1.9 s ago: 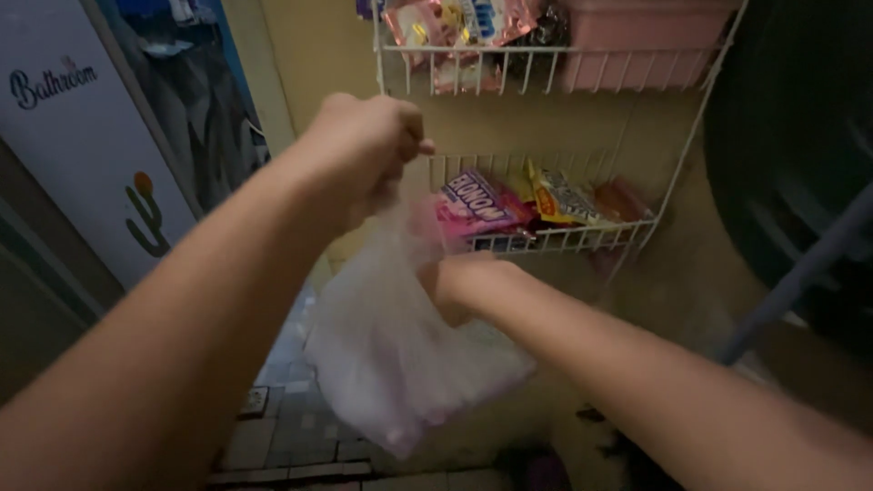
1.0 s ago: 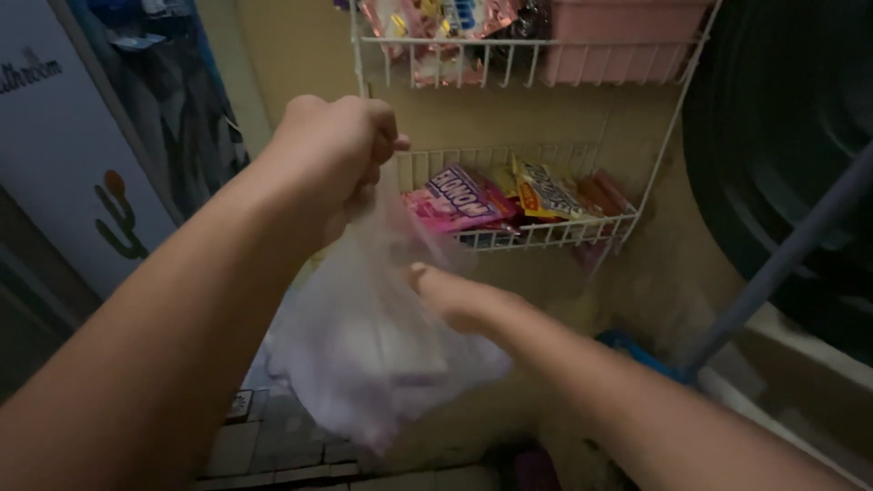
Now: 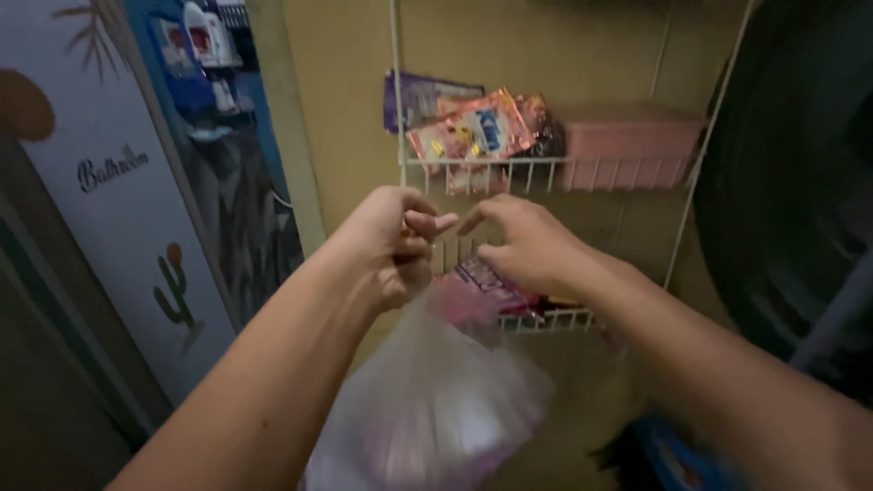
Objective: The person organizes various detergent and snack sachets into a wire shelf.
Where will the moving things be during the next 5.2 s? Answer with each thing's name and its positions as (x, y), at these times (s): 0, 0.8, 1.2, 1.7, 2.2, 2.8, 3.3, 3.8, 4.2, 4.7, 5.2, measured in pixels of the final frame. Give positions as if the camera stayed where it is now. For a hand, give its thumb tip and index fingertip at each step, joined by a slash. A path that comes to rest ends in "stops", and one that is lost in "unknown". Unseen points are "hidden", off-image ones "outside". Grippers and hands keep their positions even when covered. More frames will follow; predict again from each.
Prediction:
translucent white plastic bag: (426, 402) (412, 232) (402, 243) (413, 261) (413, 265) (431, 287) (417, 316) (398, 362) (415, 381) (413, 338) (458, 268)
shiny peach So Klin sachet strip: (472, 134) (454, 119) (452, 115) (460, 120) (456, 95) (468, 50) (488, 257) (388, 357) (387, 438) (403, 402) hidden
left hand: (432, 208)/(452, 211) (402, 56)/(400, 59) (410, 71)/(413, 74) (408, 85)/(421, 90) (414, 100)/(413, 104) (427, 109)/(439, 114) (438, 107)/(451, 116) (435, 130)/(448, 151) (414, 152)/(432, 165) (417, 107)/(428, 116) (451, 88)/(466, 94)
right hand: (483, 252)/(468, 230) (502, 107)/(472, 74) (460, 129)/(483, 61) (464, 145)/(497, 70) (460, 117)/(461, 79) (492, 43)/(481, 7) (477, 243)/(460, 233) (439, 323)/(439, 316) (434, 270)/(442, 280) (487, 100)/(493, 36) (571, 83)/(547, 70)

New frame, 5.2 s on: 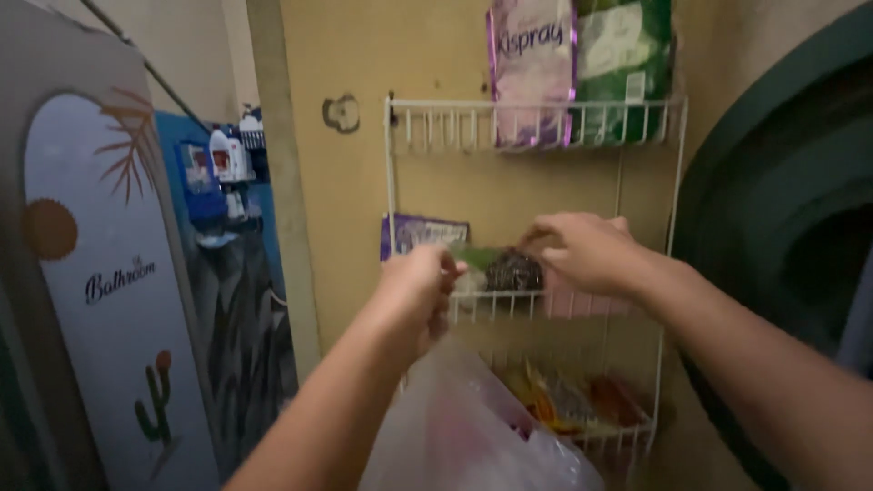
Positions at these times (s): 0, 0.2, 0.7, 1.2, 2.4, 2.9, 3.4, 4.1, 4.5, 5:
translucent white plastic bag: (457, 434) (449, 396) (463, 369) (472, 463) outside outside outside outside outside outside
pink Ekonomi pouch: (485, 400) (485, 400) (485, 400) (485, 400) (494, 371) (506, 413) (517, 415) (566, 400) (549, 415) outside
left hand: (448, 265)/(460, 270) (449, 255)/(465, 255) (474, 272)/(487, 279) (479, 334)/(475, 340) (453, 370)/(451, 380) (467, 372)/(461, 381) (467, 374)/(460, 380) (475, 378)/(472, 385) (481, 371)/(478, 382) (476, 368)/(474, 371)
right hand: (549, 256)/(528, 241) (574, 248)/(535, 242) (556, 274)/(548, 288) (530, 380)/(505, 381) (514, 357)/(506, 354) (532, 407)/(540, 405) (560, 414)/(555, 395) (590, 352)/(596, 371) (541, 396)/(553, 376) outside/(480, 453)

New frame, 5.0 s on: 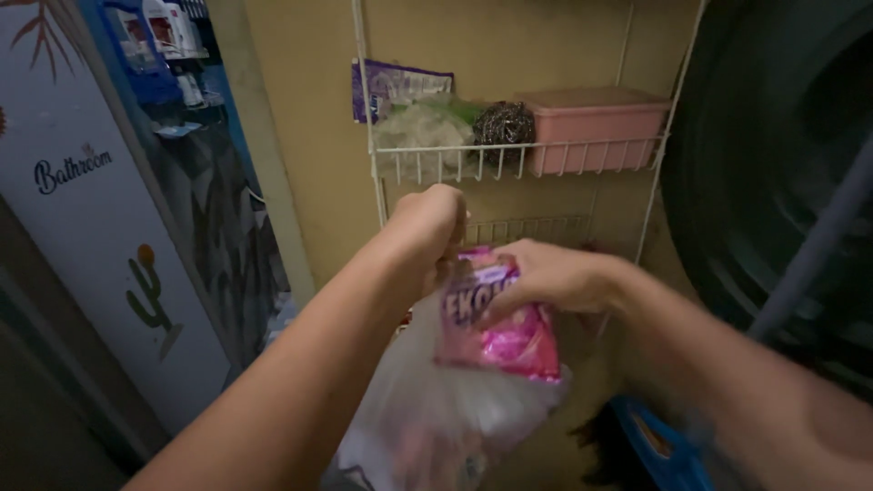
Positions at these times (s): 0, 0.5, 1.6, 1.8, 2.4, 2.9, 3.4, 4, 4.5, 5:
translucent white plastic bag: (436, 409) (431, 419) (415, 328) (431, 330) (443, 338) (430, 372) (429, 386) (418, 396) (411, 408) (424, 412)
pink Ekonomi pouch: (496, 316) (438, 421) hidden hidden hidden (374, 411) (379, 428) (377, 442) (352, 476) (355, 489)
yellow sachet strip: (473, 258) (473, 258) (474, 258) (478, 258) (454, 245) (443, 259) (460, 275) (486, 299) (469, 347) (385, 429)
left hand: (458, 215)/(457, 217) (456, 200)/(461, 207) (402, 210)/(413, 211) (419, 216)/(430, 215) (431, 230)/(441, 232) (428, 228)/(433, 235) (429, 240)/(441, 243) (415, 241)/(426, 241) (419, 236)/(429, 236) (425, 225)/(436, 223)
right hand: (489, 324)/(463, 296) (461, 358)/(448, 355) (522, 280)/(518, 262) (518, 282)/(512, 251) (497, 245)/(490, 241) (449, 295)/(442, 264) (461, 254)/(459, 256) (483, 287)/(473, 280) (439, 344)/(432, 350) (434, 348)/(429, 350)

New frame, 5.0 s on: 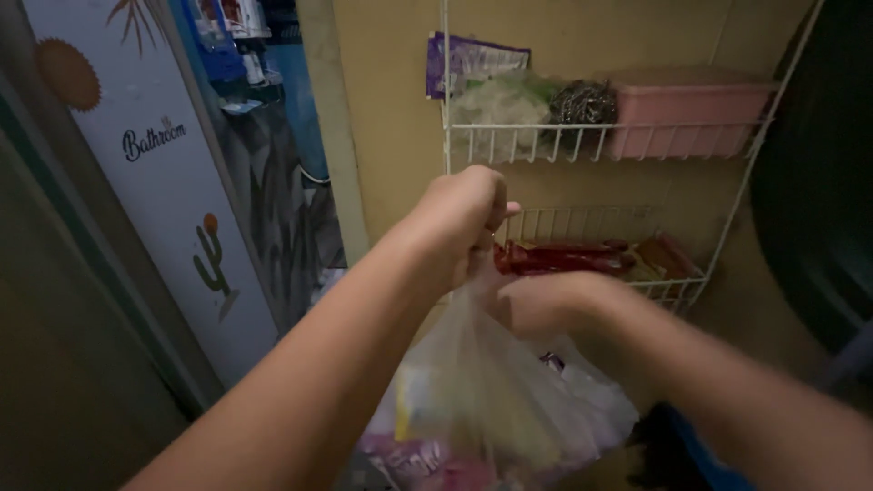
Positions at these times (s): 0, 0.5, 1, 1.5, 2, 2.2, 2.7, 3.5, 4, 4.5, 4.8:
translucent white plastic bag: (484, 396) (526, 352) (568, 331) (566, 321) (573, 331) (567, 350) (571, 360) (576, 370) (581, 375) (584, 356) (584, 348)
yellow sachet: hidden hidden hidden hidden hidden hidden (624, 277) (639, 272) (648, 271) (654, 272) (668, 263)
left hand: (497, 205)/(507, 204) (540, 206)/(542, 213) (565, 203)/(567, 212) (567, 203)/(574, 217) (571, 203)/(576, 212) (580, 197)/(586, 212) (586, 209)/(588, 217) (588, 223)/(587, 231) (587, 231)/(591, 241) (582, 241)/(586, 251) (587, 239)/(592, 250)
right hand: (490, 333)/(483, 335) (656, 250)/(638, 226) (656, 268)/(662, 254) (605, 263)/(623, 278) (615, 292)/(622, 271) (625, 282)/(623, 268) (625, 263)/(636, 259) (660, 281)/(661, 251) (674, 277)/(682, 252) (680, 271)/(676, 261) (698, 255)/(716, 248)

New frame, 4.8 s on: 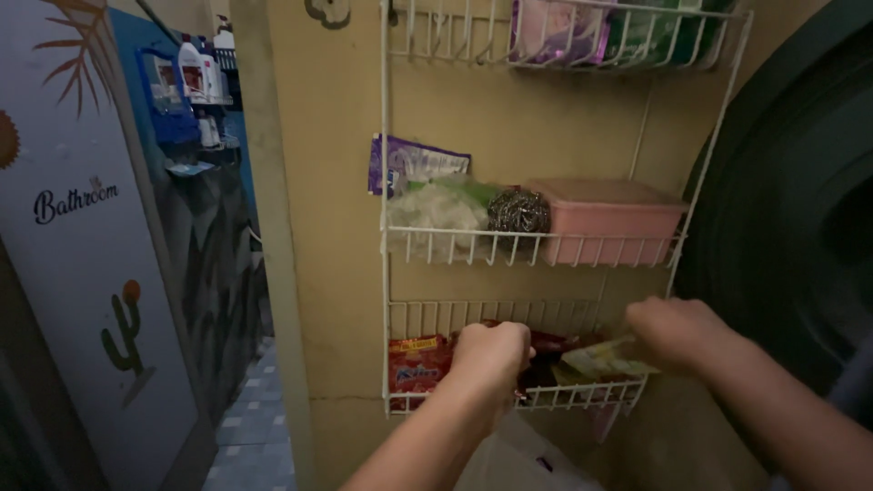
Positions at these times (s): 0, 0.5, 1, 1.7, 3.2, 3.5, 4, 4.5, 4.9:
translucent white plastic bag: (521, 461) (512, 459) (509, 479) outside (440, 416) (428, 429) (425, 490) outside outside
yellow sachet: (603, 361) (595, 357) (563, 405) hidden hidden hidden hidden hidden hidden
red So Klin sachet strip: (546, 352) (546, 352) (546, 352) (546, 352) (488, 350) (478, 347) (458, 363) (463, 364) (469, 451)
left hand: (522, 341)/(527, 352) (518, 347)/(520, 358) (509, 343)/(515, 353) (470, 337)/(475, 345) (434, 312)/(440, 323) (437, 324)/(442, 333) (428, 323)/(433, 333) (429, 345)/(426, 351) (423, 345)/(434, 350)
right hand: (629, 355)/(645, 348) (604, 357)/(608, 344) (566, 409)/(569, 395) (492, 471)/(476, 468) (543, 343)/(532, 323) (508, 327)/(506, 312) (491, 355)/(483, 343) (495, 322)/(481, 304) (493, 387)/(480, 386)

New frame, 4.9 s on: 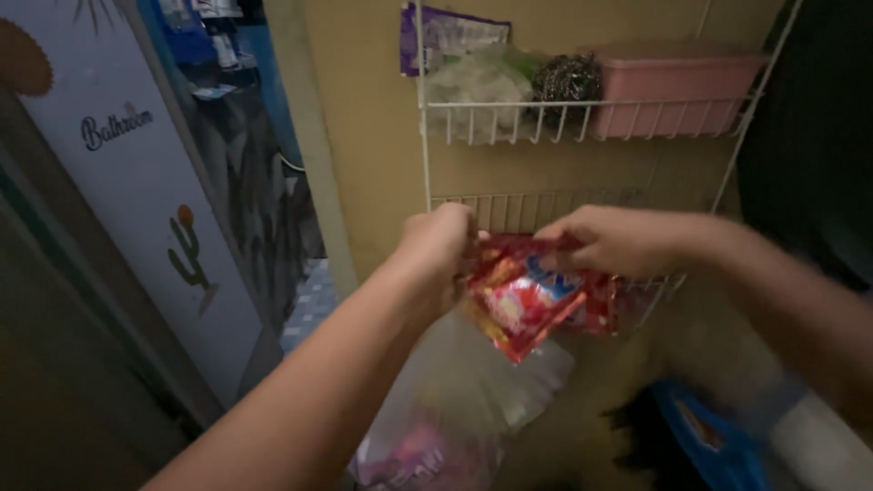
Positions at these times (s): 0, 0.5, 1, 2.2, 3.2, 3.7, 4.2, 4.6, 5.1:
translucent white plastic bag: (450, 402) (463, 412) (444, 402) (442, 336) (433, 380) (430, 396) (429, 364) (425, 229) (438, 109)
pink Ekonomi pouch: (406, 461) (380, 463) (377, 471) hidden hidden hidden hidden hidden hidden
red So Klin sachet strip: (536, 293) (475, 365) (426, 423) (392, 325) (401, 387) hidden hidden hidden hidden
red So Klin sachet strip: hidden (526, 248) (526, 248) (514, 249) (523, 256) (443, 361) (404, 371) hidden hidden
left hand: (470, 228)/(481, 232) (475, 237)/(483, 239) (440, 212)/(447, 216) (423, 207)/(440, 208) (437, 211)/(449, 210) (453, 197)/(459, 205) (427, 182)/(441, 182) (430, 32)/(444, 44) outside
right hand: (543, 262)/(528, 266) (489, 327)/(462, 322) (456, 314)/(449, 316) (507, 261)/(527, 236) (524, 267)/(497, 252) (481, 347)/(445, 337) (469, 307)/(440, 297) (565, 87)/(513, 48) outside

